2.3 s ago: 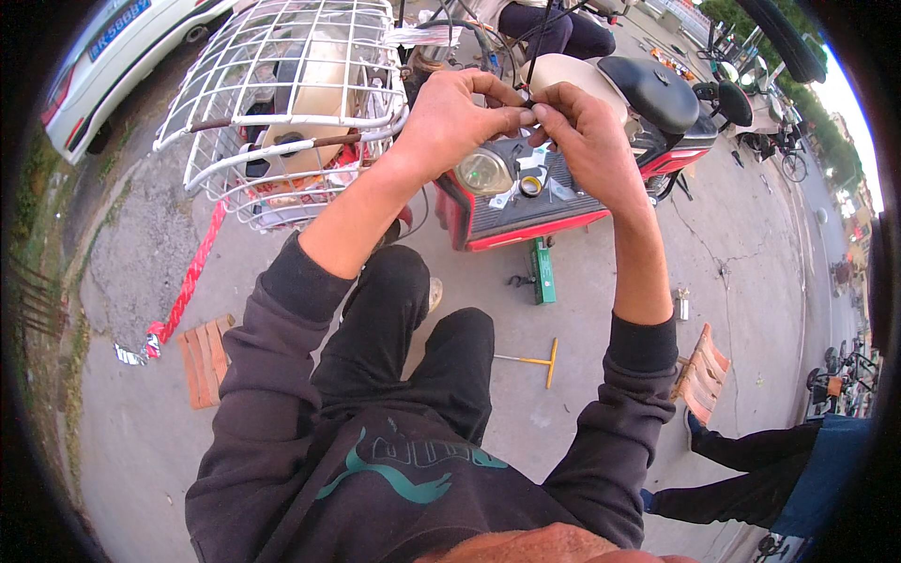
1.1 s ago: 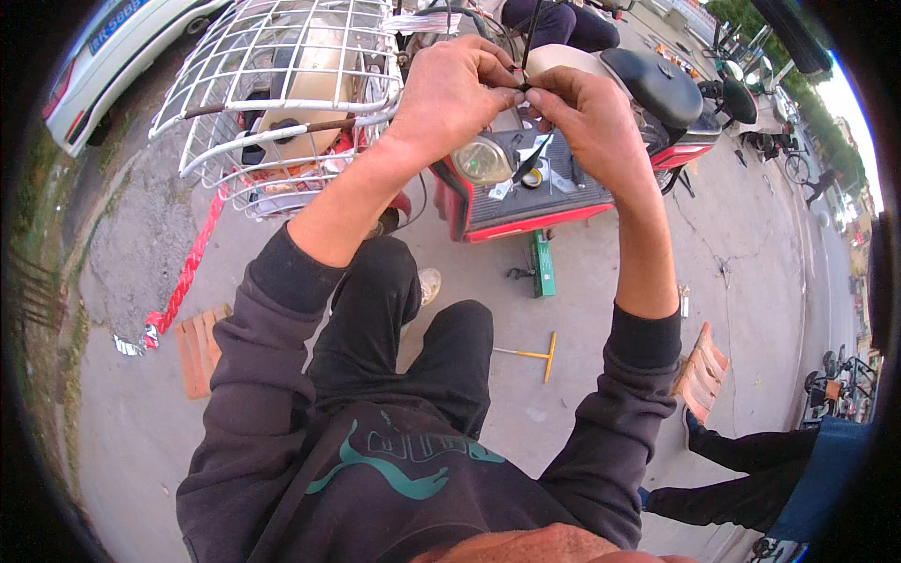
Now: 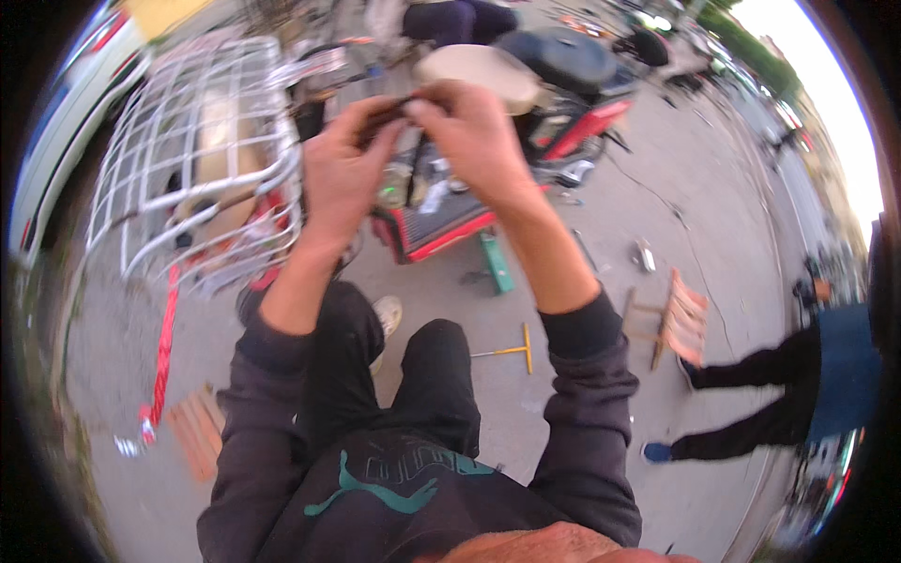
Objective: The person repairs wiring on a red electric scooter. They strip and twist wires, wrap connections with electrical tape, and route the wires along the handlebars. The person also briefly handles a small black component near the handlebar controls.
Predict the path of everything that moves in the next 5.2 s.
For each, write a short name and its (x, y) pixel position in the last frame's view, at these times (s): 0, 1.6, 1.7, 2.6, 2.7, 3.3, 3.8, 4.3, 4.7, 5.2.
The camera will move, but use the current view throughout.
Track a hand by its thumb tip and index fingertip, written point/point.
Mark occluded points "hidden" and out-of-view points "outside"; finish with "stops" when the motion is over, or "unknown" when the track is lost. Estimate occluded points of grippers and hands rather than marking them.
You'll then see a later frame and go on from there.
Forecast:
black electrical cable: (400, 106) hidden hidden (435, 109) (436, 103) (416, 104) (406, 111) (410, 104) (407, 101) (434, 115)
black electrical tape strip: (417, 158) hidden hidden (408, 116) (387, 113) (405, 131) (430, 138) (437, 141) (425, 141) (416, 116)
left hand: (396, 121)/(388, 101) (442, 129)/(440, 112) (433, 134)/(437, 114) (436, 143)/(425, 133) (432, 145)/(424, 137) (390, 156)/(394, 144) (385, 152)/(384, 139) (393, 140)/(393, 127) (393, 133)/(389, 115) (435, 145)/(422, 135)
right hand: (409, 106)/(408, 105) (455, 123)/(452, 112) (459, 126)/(456, 115) (299, 42)/(322, 79) outside/(364, 34) (420, 125)/(404, 97) (431, 149)/(433, 131) (445, 153)/(445, 150) (439, 163)/(439, 162) (297, 48)/(353, 67)

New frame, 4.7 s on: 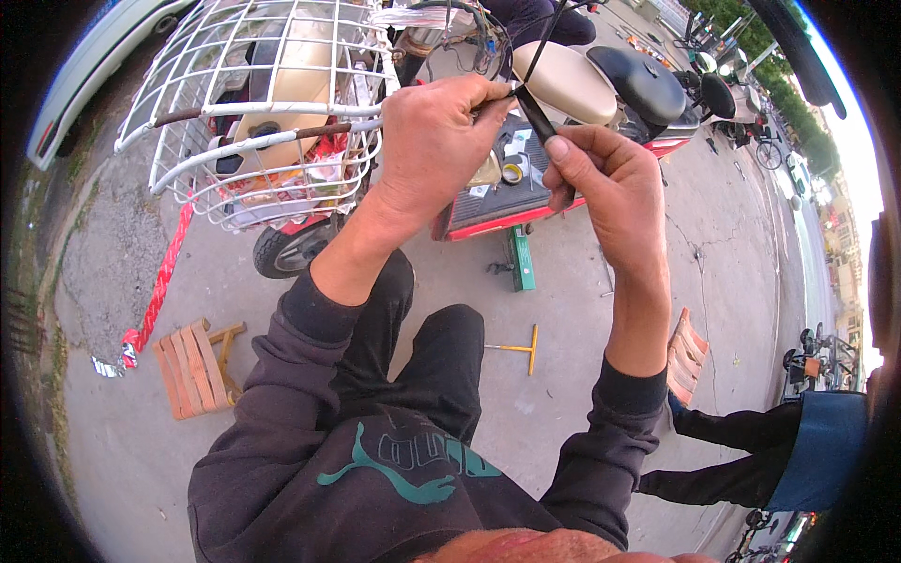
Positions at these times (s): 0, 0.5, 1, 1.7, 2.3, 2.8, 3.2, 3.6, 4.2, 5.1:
black electrical cable: (525, 77) (548, 100) (544, 89) (520, 71) (521, 75) (525, 71) (521, 74) (514, 71) (525, 72) (530, 76)
black electrical tape strip: (539, 121) (553, 96) (520, 145) (510, 94) (537, 134) (542, 162) (516, 93) (527, 124) (536, 98) (505, 86)
left hand: (503, 103)/(504, 85) (541, 127)/(531, 114) (520, 122)/(514, 110) (501, 92)/(500, 87) (498, 91)/(490, 92) (500, 99)/(487, 100) (497, 99)/(486, 102) (496, 94)/(487, 97) (508, 93)/(493, 86) (520, 105)/(522, 102)
right hand: (551, 146)/(543, 144) outside/(500, 26) (539, 120)/(531, 83) (573, 79)/(552, 47) (517, 99)/(510, 93) (519, 97)/(520, 89) (521, 97)/(515, 85) (536, 105)/(540, 105) (546, 121)/(550, 118) (556, 78)/(529, 48)

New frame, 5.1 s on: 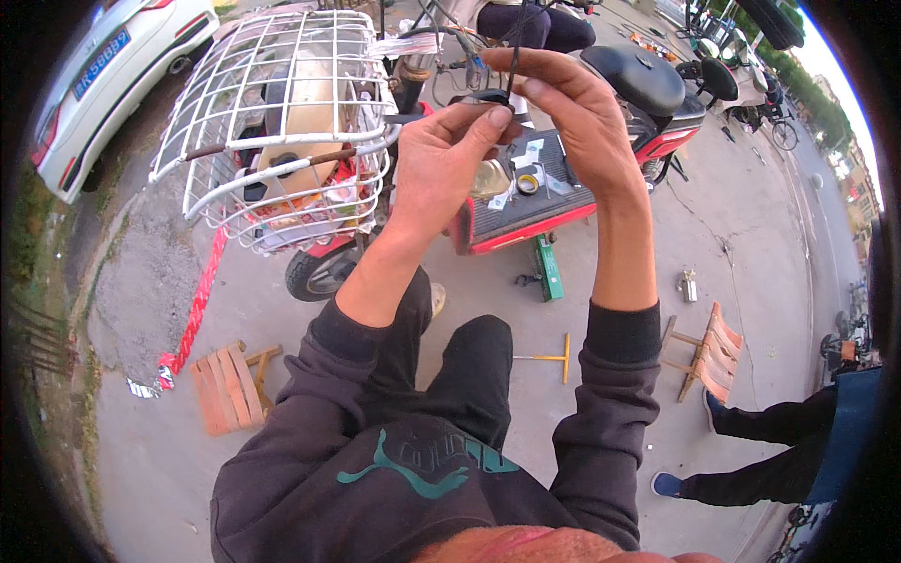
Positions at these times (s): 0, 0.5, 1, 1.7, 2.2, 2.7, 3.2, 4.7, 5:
black electrical cable: (510, 84) (491, 85) (489, 90) (483, 96) (510, 79) (501, 75) (508, 80) (477, 52) (476, 45)
black electrical tape strip: (489, 97) (478, 97) (468, 100) (497, 100) (512, 119) (513, 102) (512, 105) hidden (482, 84)
left hand: (503, 112)/(508, 110) (482, 111)/(495, 119) (485, 132)/(486, 139) (480, 135)/(471, 127) (510, 96)/(516, 91) (518, 81)/(498, 83) (515, 93)/(527, 87) (479, 80)/(488, 78) (473, 76)/(492, 81)
right hand: (532, 82)/(502, 58) (488, 104)/(460, 75) (474, 106)/(450, 79) (499, 112)/(494, 100) (514, 140)/(510, 129) (515, 116)/(507, 109) (513, 117)/(506, 111) (467, 98)/(457, 93) (476, 97)/(474, 79)

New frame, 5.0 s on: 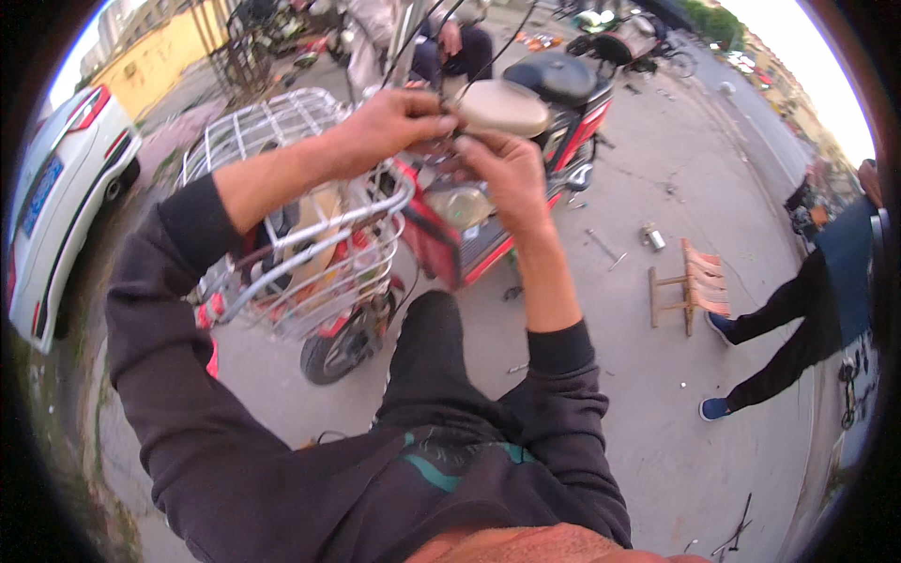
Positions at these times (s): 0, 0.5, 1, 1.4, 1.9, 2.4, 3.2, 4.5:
black electrical cable: (442, 99) (439, 107) (438, 107) (440, 105) (436, 104) (445, 112) (449, 113) (457, 131)
black electrical tape strip: (458, 131) (483, 136) (487, 147) (445, 156) (453, 152) (446, 142) (458, 140) (477, 159)
left hand: (450, 126)/(461, 126) (447, 117)/(455, 117) (453, 125)/(437, 131) (459, 122)/(431, 131) (455, 118)/(439, 128) (459, 128)/(448, 135) (455, 130)/(463, 129) (460, 143)/(467, 145)
right hand: (458, 143)/(448, 128) (484, 139)/(474, 135) (475, 147)/(474, 138) (445, 172)/(440, 150) (446, 172)/(444, 148) (487, 157)/(481, 147) (499, 137)/(487, 125) (470, 161)/(467, 157)

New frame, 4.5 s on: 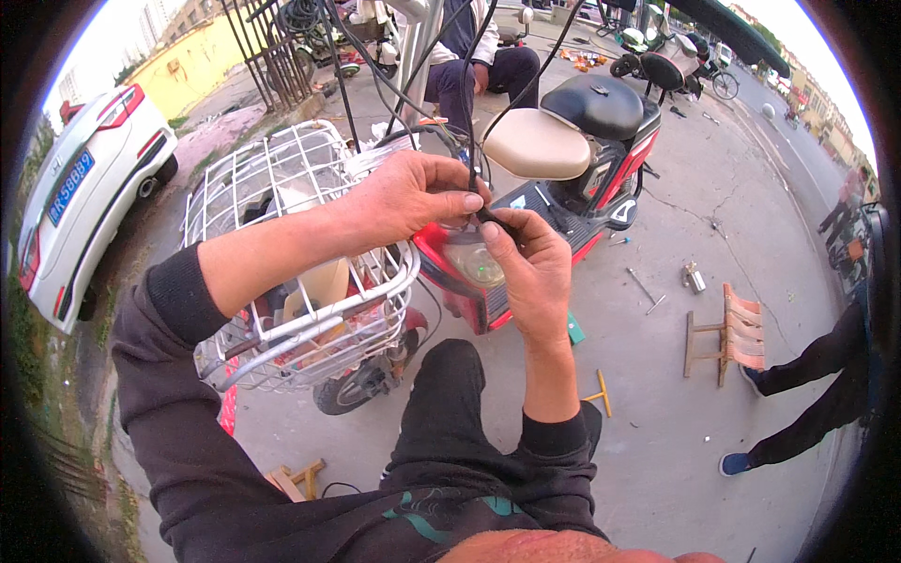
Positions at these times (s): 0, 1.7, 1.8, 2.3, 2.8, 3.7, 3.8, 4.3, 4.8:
black electrical cable: (473, 187) hidden hidden (497, 224) (514, 218) (546, 201) (552, 198) (534, 210) (523, 203)
black electrical tape strip: (496, 222) hidden hidden hidden hidden (539, 216) (530, 224) (526, 229) (516, 229)
left hand: (475, 203)/(484, 203) (477, 185)/(475, 171) (522, 203)/(520, 187) (473, 248)/(492, 243) (501, 247)/(529, 217) (500, 232)/(500, 180) (500, 238)/(505, 202) (499, 239)/(513, 226) (516, 230)/(509, 226)
right hand: (485, 227)/(484, 217) (398, 243)/(388, 231) (450, 229)/(441, 216) (504, 270)/(500, 249) (505, 242)/(510, 222) (535, 263)/(527, 225) (566, 255)/(572, 209) (516, 242)/(520, 212) (518, 245)/(511, 231)

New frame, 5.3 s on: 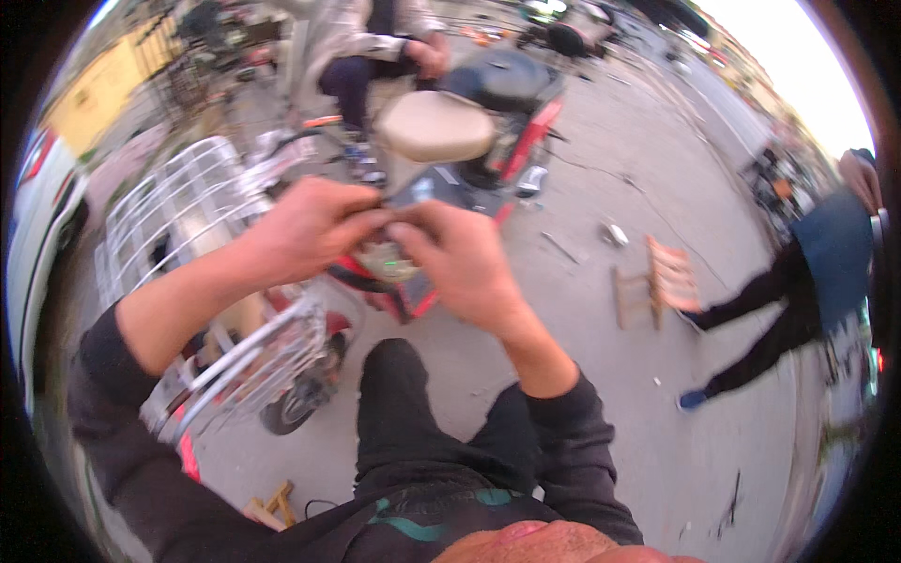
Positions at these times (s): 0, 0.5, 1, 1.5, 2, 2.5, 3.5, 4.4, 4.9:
black electrical cable: (386, 208) (376, 217) (392, 220) (397, 181) (398, 185) (407, 189) (427, 196) (431, 196) (421, 202)
black electrical tape strip: (399, 217) (403, 222) (406, 227) (411, 216) (401, 210) (410, 213) (428, 220) (448, 222) (440, 239)
left hand: (384, 218)/(372, 230) (365, 210)/(358, 230) (379, 220)/(384, 230) (389, 216)/(403, 218) (389, 214)/(395, 185) (431, 229)/(448, 194) (408, 235)/(420, 223) (428, 227)/(435, 231) (413, 235)/(422, 230)
right hand: (400, 230)/(397, 225) (408, 260)/(417, 236) (423, 246)/(424, 232) (435, 206)/(413, 214) (418, 224)/(415, 214) (452, 216)/(447, 194) (441, 223)/(435, 178) (459, 233)/(469, 236) (457, 257)/(459, 250)

